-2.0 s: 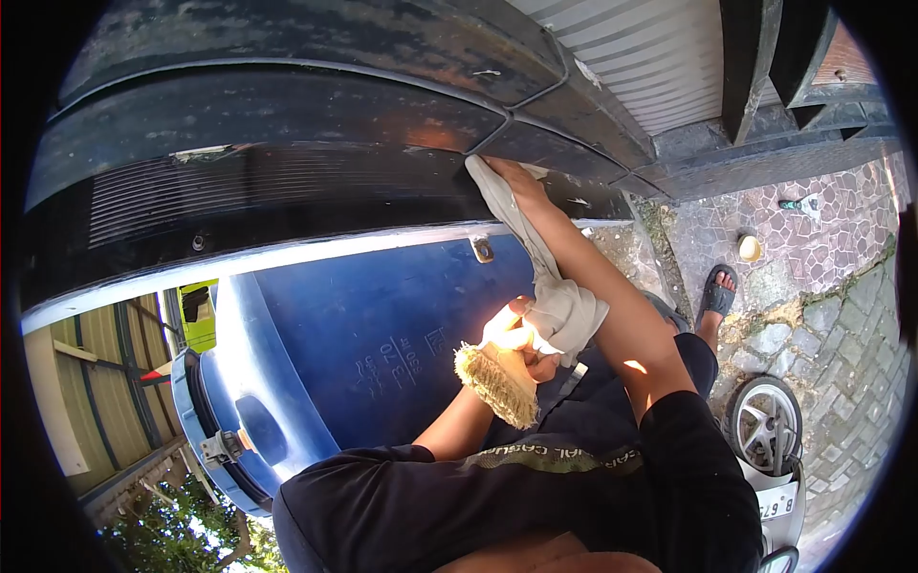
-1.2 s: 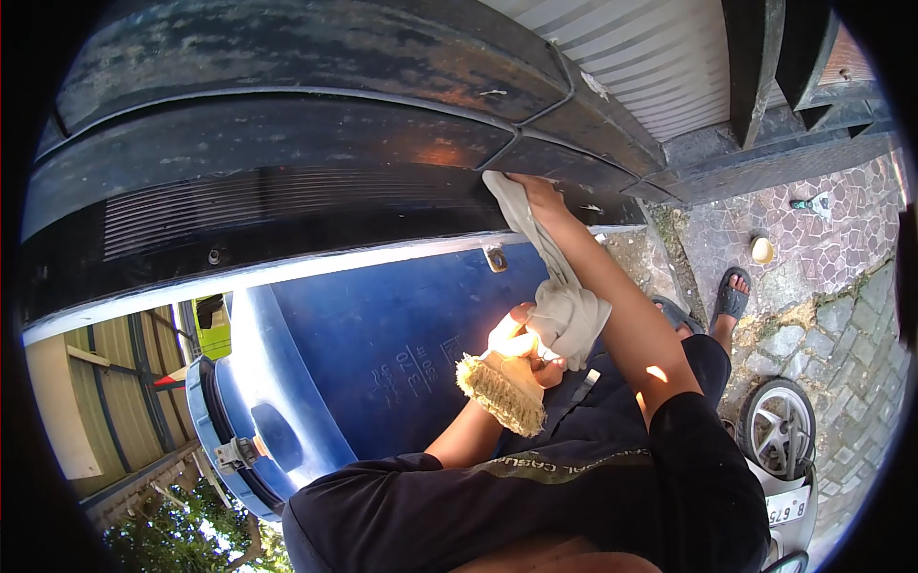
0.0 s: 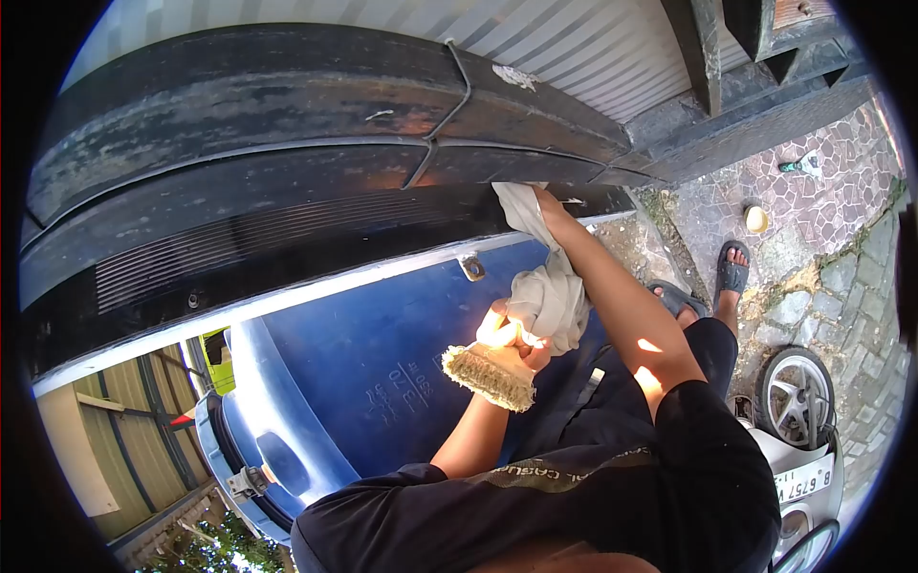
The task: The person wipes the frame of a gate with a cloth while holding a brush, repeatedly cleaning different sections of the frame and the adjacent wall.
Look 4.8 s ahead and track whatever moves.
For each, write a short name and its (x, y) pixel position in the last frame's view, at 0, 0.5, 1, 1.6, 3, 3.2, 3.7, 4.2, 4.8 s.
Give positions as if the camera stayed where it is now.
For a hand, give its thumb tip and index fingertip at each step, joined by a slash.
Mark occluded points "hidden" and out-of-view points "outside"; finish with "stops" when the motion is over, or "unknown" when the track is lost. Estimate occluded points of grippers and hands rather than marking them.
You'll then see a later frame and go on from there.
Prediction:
light grey cloth: (548, 289) (558, 289) (562, 307) (563, 321) (596, 290) (606, 298) (598, 290) (612, 282) (516, 212)
wide wooden paint brush: (491, 372) (493, 374) (500, 408) (476, 433) (553, 365) (569, 367) (566, 358) (555, 296) (407, 423)
left hand: (539, 333)/(519, 310) (533, 330)/(525, 312) (515, 340)/(522, 332) (509, 324)/(513, 318) (603, 309)/(588, 305) (612, 326)/(601, 317) (614, 316)/(600, 306) (589, 289)/(583, 267) (450, 331)/(442, 311)
right hand: (517, 191)/(512, 175) (522, 195)/(518, 182) (460, 203)/(456, 176) (522, 204)/(516, 187) (573, 202)/(568, 194) (580, 204)/(574, 194) (580, 210)/(582, 209) (608, 268)/(597, 243) (515, 190)/(513, 171)

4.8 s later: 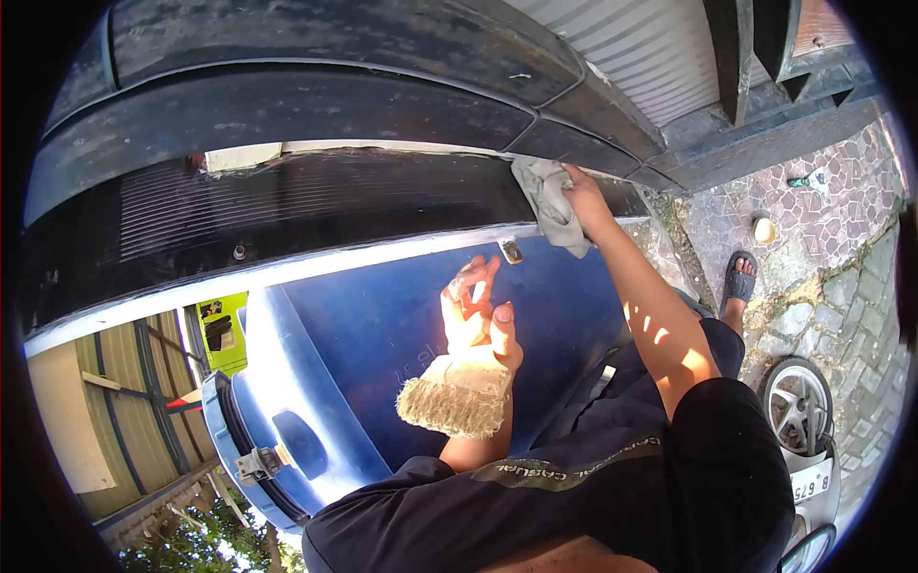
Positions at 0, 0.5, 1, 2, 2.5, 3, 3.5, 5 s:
light grey cloth: (551, 203) (549, 219) (533, 194) (625, 212) (603, 211) (607, 207) (625, 213) (641, 209)
wide wooden paint brush: (458, 393) (399, 410) (341, 353) (550, 332) (579, 262) stops
left hand: (508, 299)/(498, 282) (381, 307)/(406, 316) (335, 255)/(304, 285) (546, 260)/(559, 284) (592, 221)/(591, 238) (591, 221)/(596, 245) (589, 223)/(593, 246) (593, 220)/(585, 226)
right hand: (552, 183)/(549, 166) (555, 165)/(523, 167) (540, 184)/(521, 160) (625, 214)/(619, 195) (605, 211)/(602, 193) (602, 203)/(594, 190) (618, 212)/(610, 199) (634, 197)/(631, 188)

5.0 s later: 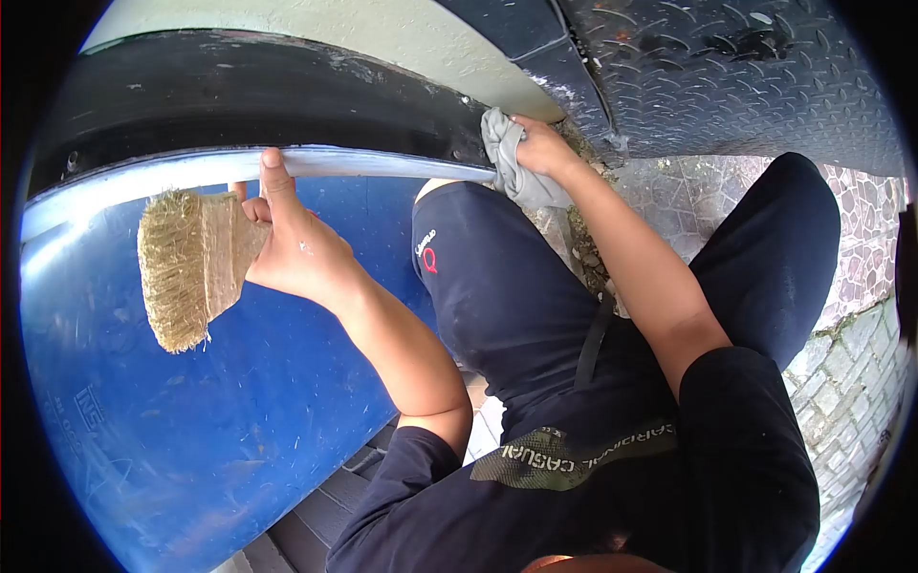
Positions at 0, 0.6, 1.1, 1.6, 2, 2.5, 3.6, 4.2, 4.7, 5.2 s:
light grey cloth: (511, 158) (513, 161) (519, 155) (530, 150) (551, 197) (530, 224) (544, 188) (496, 142) (505, 140) (503, 145)
wide wooden paint brush: (201, 262) (208, 259) (206, 258) (199, 247) (325, 321) (370, 274) (357, 305) (260, 242) (263, 237) (266, 231)
left hand: (269, 156)/(271, 171) (268, 158)/(262, 172) (270, 156)/(264, 172) (275, 153)/(273, 177) (417, 205)/(400, 202) (477, 239)/(452, 265) (443, 288)/(444, 314) (340, 151)/(339, 192) (335, 146)/(328, 173) (337, 146)/(330, 171)
right hand: (496, 131)/(501, 117) (508, 152)/(509, 132) (522, 144)/(521, 125) (529, 110)/(509, 111) (554, 168)/(565, 152) (557, 232)/(546, 163) (581, 176)/(577, 173) (495, 145)/(501, 119) (496, 132)/(507, 116) (494, 124)/(498, 116)

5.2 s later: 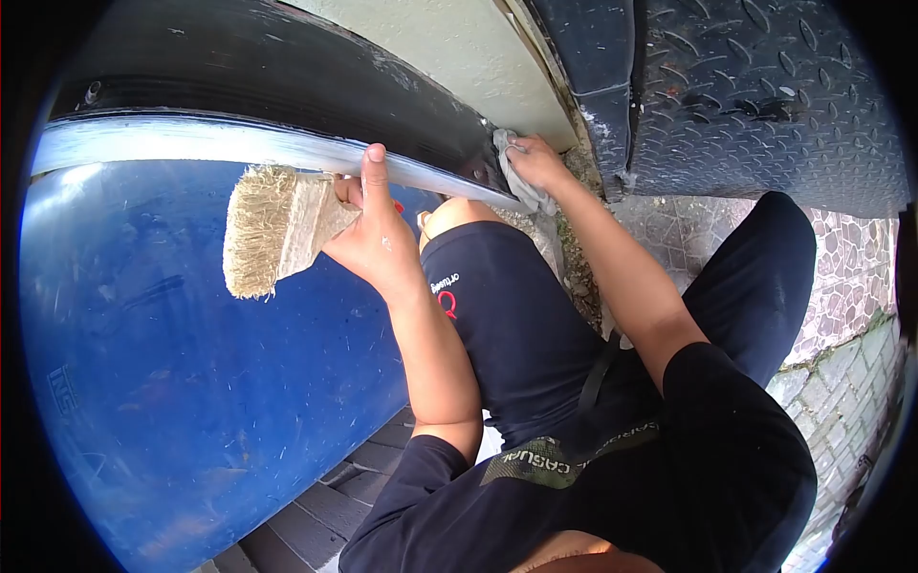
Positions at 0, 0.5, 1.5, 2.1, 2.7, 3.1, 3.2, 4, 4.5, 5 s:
light grey cloth: (514, 170) (540, 195) (486, 161) (483, 160) (487, 163) (469, 155) (498, 168) (527, 206) (505, 176) (515, 179)
left hand: (378, 147)/(363, 172) (376, 151)/(360, 172) (375, 151)/(363, 206) (376, 152)/(354, 170) (373, 150)/(361, 192) (373, 150)/(361, 188) (373, 150)/(360, 179) (379, 149)/(338, 156) stops
right hand: (508, 149)/(511, 142) (519, 154)/(519, 149) (470, 133)/(456, 107) (446, 117)/(440, 92) (449, 111)/(446, 90) (432, 104)/(429, 81) (459, 115)/(457, 96) (506, 171)/(503, 153) (477, 135)/(475, 115) (488, 143)/(488, 126)

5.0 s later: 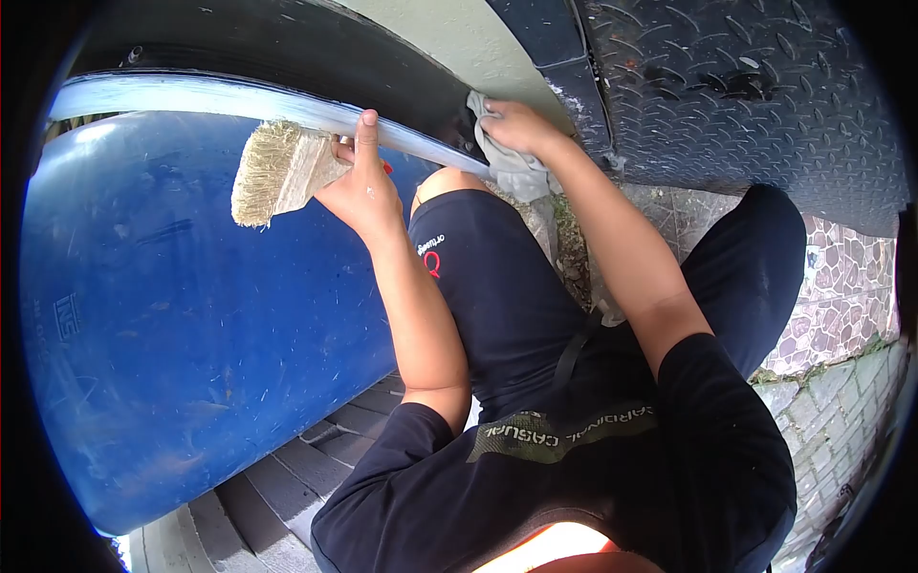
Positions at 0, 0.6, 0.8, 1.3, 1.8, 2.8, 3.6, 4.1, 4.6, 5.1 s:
light grey cloth: (508, 155) (523, 169) (532, 171) (537, 188) (534, 196) (546, 187) (519, 154) (497, 111) (523, 142) (525, 153)
right hand: (484, 119)/(486, 104) (504, 137)/(508, 123) (511, 132)/(517, 122) (514, 153)/(520, 141) (519, 179)/(523, 161) (526, 158)/(529, 145) (528, 115)/(530, 111) (505, 120)/(523, 83) (524, 132)/(537, 120) (524, 142)/(532, 126)

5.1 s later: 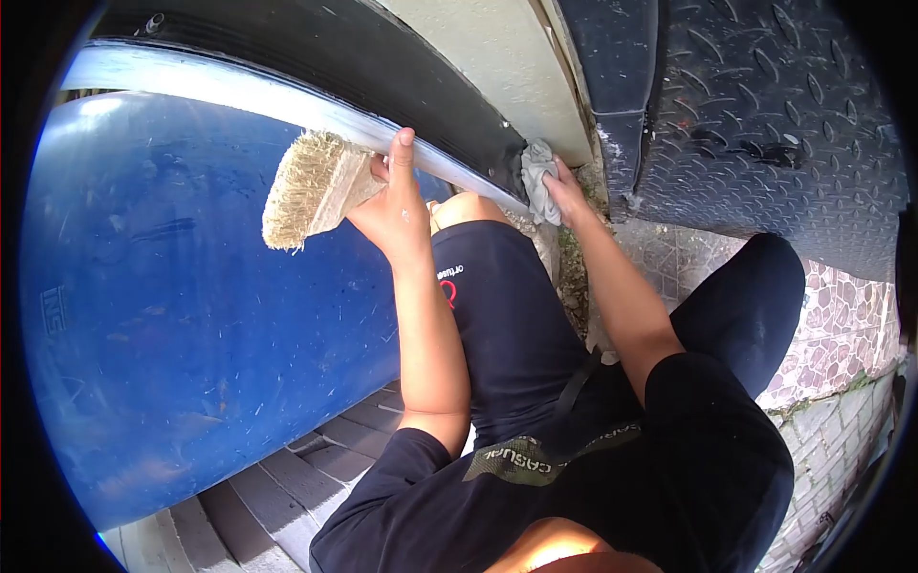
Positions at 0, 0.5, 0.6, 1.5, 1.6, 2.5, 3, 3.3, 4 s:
light grey cloth: (539, 180) (532, 193) (528, 183) (500, 161) (486, 148) outside outside hidden (709, 490)
wide wooden paint brush: (323, 186) (325, 187) (325, 187) (343, 191) (342, 191) (357, 180) (360, 166) (347, 158) (180, 400)
left hand: (408, 131)/(385, 139) (407, 130)/(394, 157) (408, 131)/(394, 156) (402, 137)/(397, 177) (403, 135)/(396, 175) (406, 140)/(398, 152) (408, 143)/(398, 143) (386, 144)/(376, 133) (214, 486)/(220, 474)
right hand: (540, 170)/(548, 154) (527, 164)/(541, 158) (527, 165)/(540, 155) (494, 122)/(515, 111) (473, 116)/(501, 95) outside unknown

